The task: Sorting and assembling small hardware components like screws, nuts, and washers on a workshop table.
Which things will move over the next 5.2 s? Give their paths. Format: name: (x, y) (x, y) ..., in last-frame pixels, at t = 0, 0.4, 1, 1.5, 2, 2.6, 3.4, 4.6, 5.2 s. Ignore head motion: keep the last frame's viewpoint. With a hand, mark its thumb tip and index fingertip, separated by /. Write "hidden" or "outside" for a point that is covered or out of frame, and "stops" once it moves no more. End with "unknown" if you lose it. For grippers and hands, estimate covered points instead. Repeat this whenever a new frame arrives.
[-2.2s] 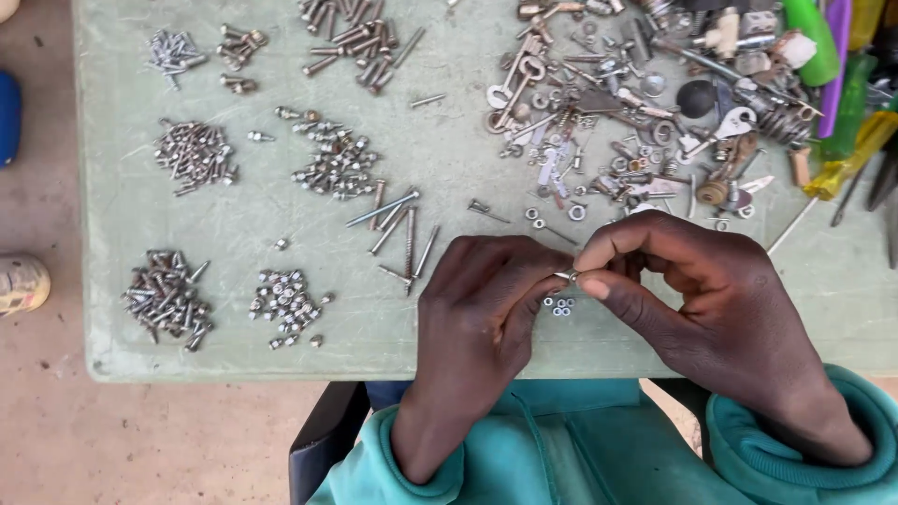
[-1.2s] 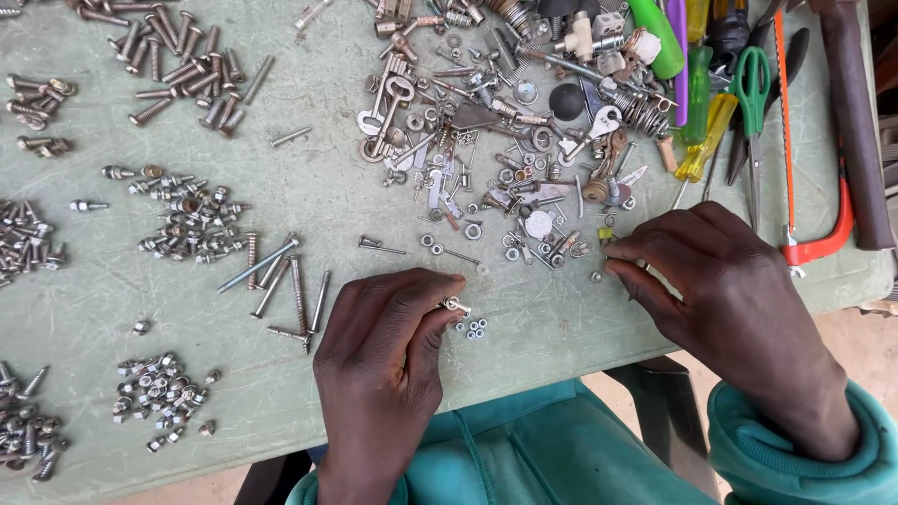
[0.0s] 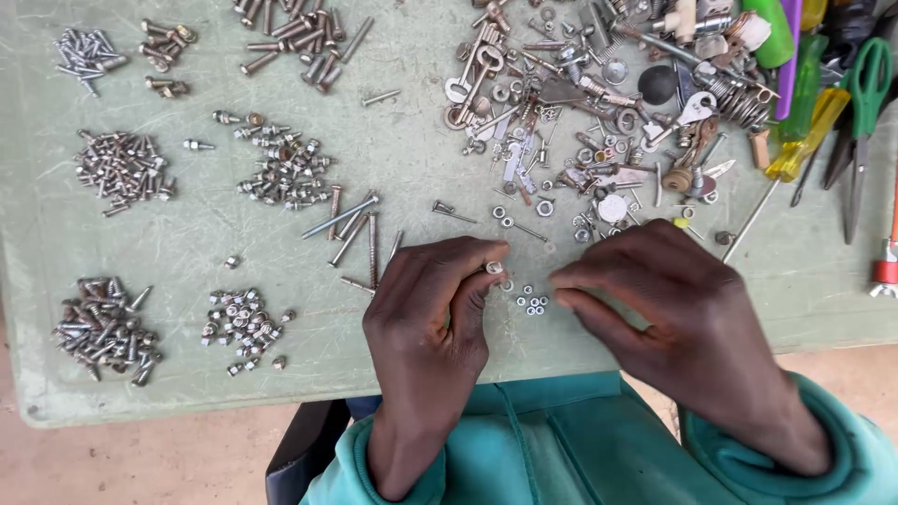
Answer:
long silver bolt: (494, 267) (493, 264) (498, 265) (501, 264) (505, 265) (507, 276) (494, 272) (489, 273) (539, 244)
left hand: (487, 263)/(504, 246) (483, 269)/(497, 242) (490, 266)/(500, 245) (487, 264)/(508, 244) (494, 266)/(511, 245) (491, 274)/(511, 257) (484, 274)/(498, 257) (481, 278)/(490, 256) (449, 313)/(443, 279)
right hand: (561, 296)/(556, 279) (514, 298)/(521, 293) (540, 255)/(529, 247) (704, 219)/(700, 202) (701, 220)/(700, 203) (550, 281)/(551, 285) (543, 236)/(539, 224) (518, 276)/(508, 260) (565, 230)/(573, 214)

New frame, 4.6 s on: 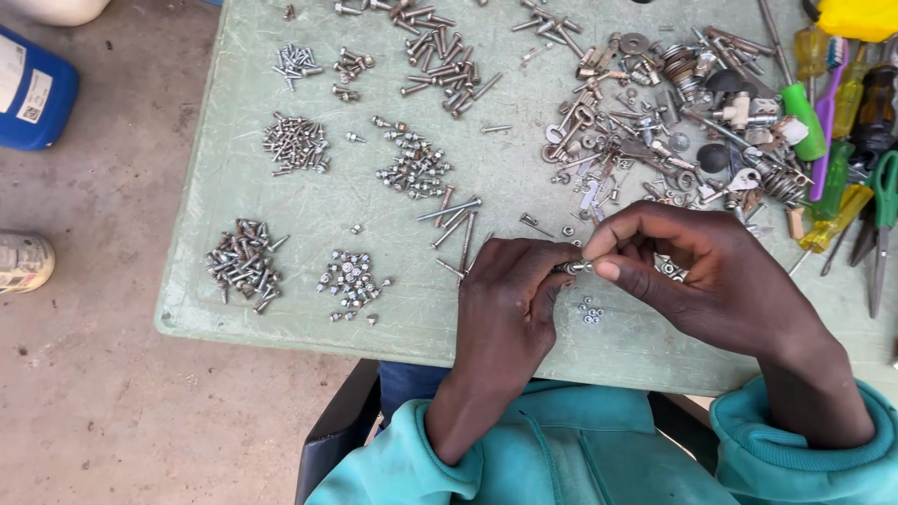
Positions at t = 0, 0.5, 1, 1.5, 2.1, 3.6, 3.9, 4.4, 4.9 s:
long silver bolt: (572, 267) (629, 236) (695, 216) (705, 213) (719, 209) (681, 121) (680, 123) (681, 116) (685, 153)
left hand: (560, 275)/(575, 254) (551, 277)/(556, 246) (475, 318)/(482, 310) (528, 292)/(544, 284) (709, 238)/(701, 196) (680, 132)/(690, 128) (679, 134)/(686, 133) (677, 127)/(685, 125) (675, 158)/(687, 147)
right hand: (602, 267)/(591, 257) (653, 227)/(660, 217) (743, 181)/(737, 171) unknown

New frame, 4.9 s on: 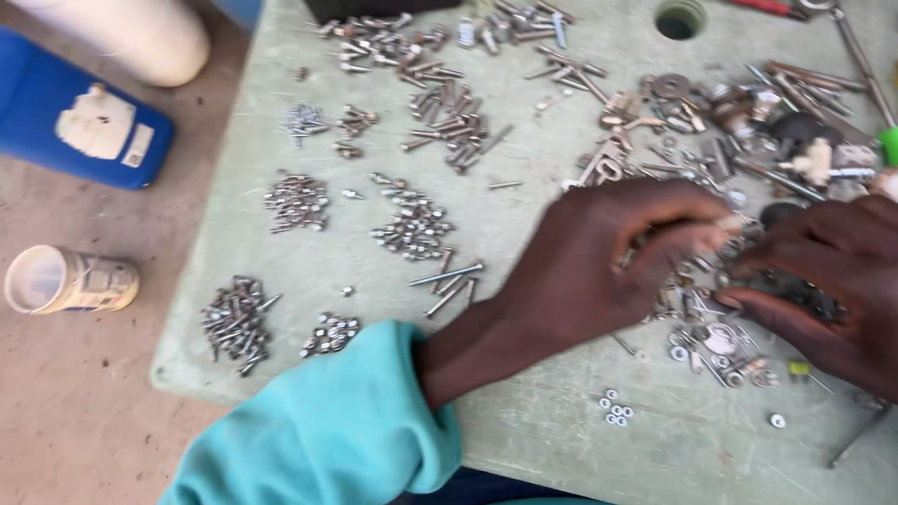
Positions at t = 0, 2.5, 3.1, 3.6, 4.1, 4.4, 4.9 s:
long silver bolt: (727, 224) hidden (641, 108) stops
left hand: (712, 231)/(731, 215) (635, 165)/(662, 153) (633, 134)/(658, 116) (635, 137)/(660, 119) (624, 138)/(653, 119) stops
right hand: (723, 300)/(733, 266) (673, 252)/(679, 231) (696, 295)/(696, 279) (658, 390)/(647, 374) (660, 377)/(643, 350) (631, 350)/(615, 327) (598, 351)/(584, 315)

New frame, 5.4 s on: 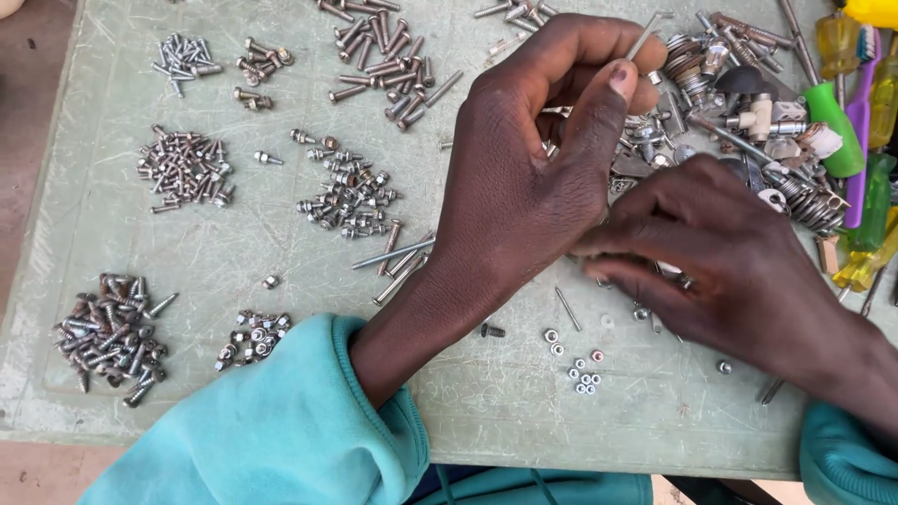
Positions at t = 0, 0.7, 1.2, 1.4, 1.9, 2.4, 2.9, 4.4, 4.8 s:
long silver bolt: (641, 39) (662, 64) (670, 59) (663, 62) (681, 85) (690, 99) (687, 97) (695, 105) (687, 90)
left hand: (624, 69)/(656, 48) (639, 98)/(671, 86) (656, 89)/(681, 74) (654, 93)/(677, 78) (673, 111)/(700, 91) (691, 122)/(696, 123) (686, 119)/(696, 118) (694, 126)/(702, 129) (696, 112)/(701, 111)
right hand: (587, 292)/(569, 250) (615, 318)/(576, 295) (662, 252)/(643, 229) (657, 266)/(633, 235) (716, 212)/(700, 190) (687, 205)/(682, 183) (640, 244)/(625, 209) (648, 329)/(633, 308) (744, 309)/(724, 283)

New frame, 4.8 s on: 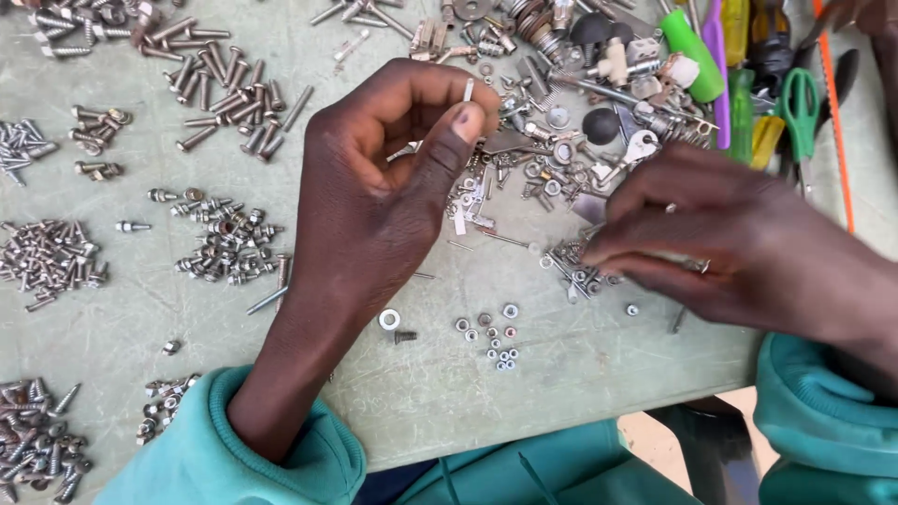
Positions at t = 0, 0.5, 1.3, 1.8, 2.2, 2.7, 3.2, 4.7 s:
long silver bolt: (469, 91) (470, 83) (549, 189) (436, 296) (433, 303) (435, 307) (435, 312) (442, 314)
flat silver washer: (389, 320) (389, 320) hidden hidden hidden (430, 304) (434, 308) hidden
left hand: (480, 113)/(492, 106) (479, 102)/(493, 105) (551, 210)/(565, 182) (430, 297)/(443, 282) (429, 295)/(439, 284) (429, 295)/(442, 290) (431, 297)/(443, 292) (437, 302)/(448, 295)
right hand: (603, 273)/(581, 252) (605, 279)/(580, 255) (557, 269)/(567, 257) (580, 272)/(582, 249) (536, 319)/(535, 294) (556, 351)/(528, 308) (550, 365)/(536, 339) (519, 353)/(518, 328)

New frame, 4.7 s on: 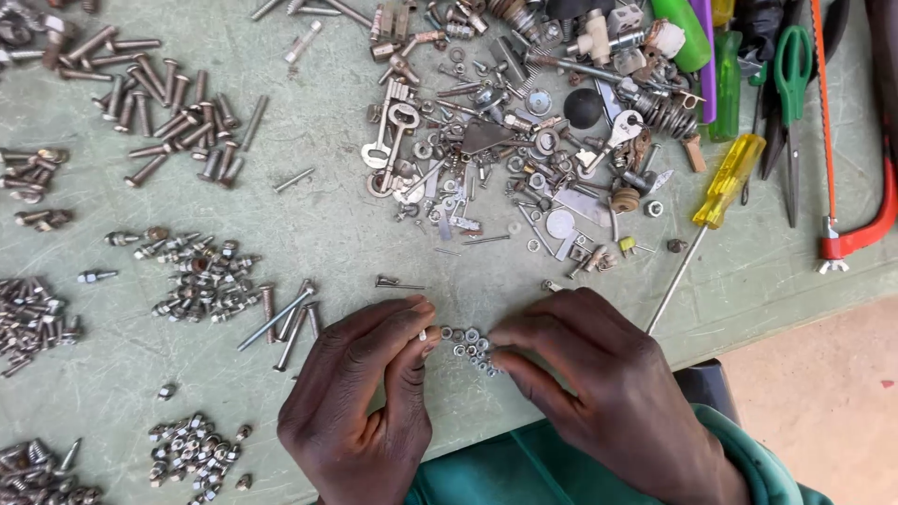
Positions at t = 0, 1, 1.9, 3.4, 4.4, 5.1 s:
left hand: (416, 323)/(426, 314) (412, 311)/(427, 304) (419, 311)/(428, 304) (425, 323)/(420, 297) (426, 333)/(434, 309) (416, 324)/(419, 293)
right hand: (503, 354)/(500, 330) (680, 222)/(670, 181) (589, 280)/(592, 251) (547, 220)/(532, 204) (469, 341)/(466, 329) (515, 317)/(498, 291)

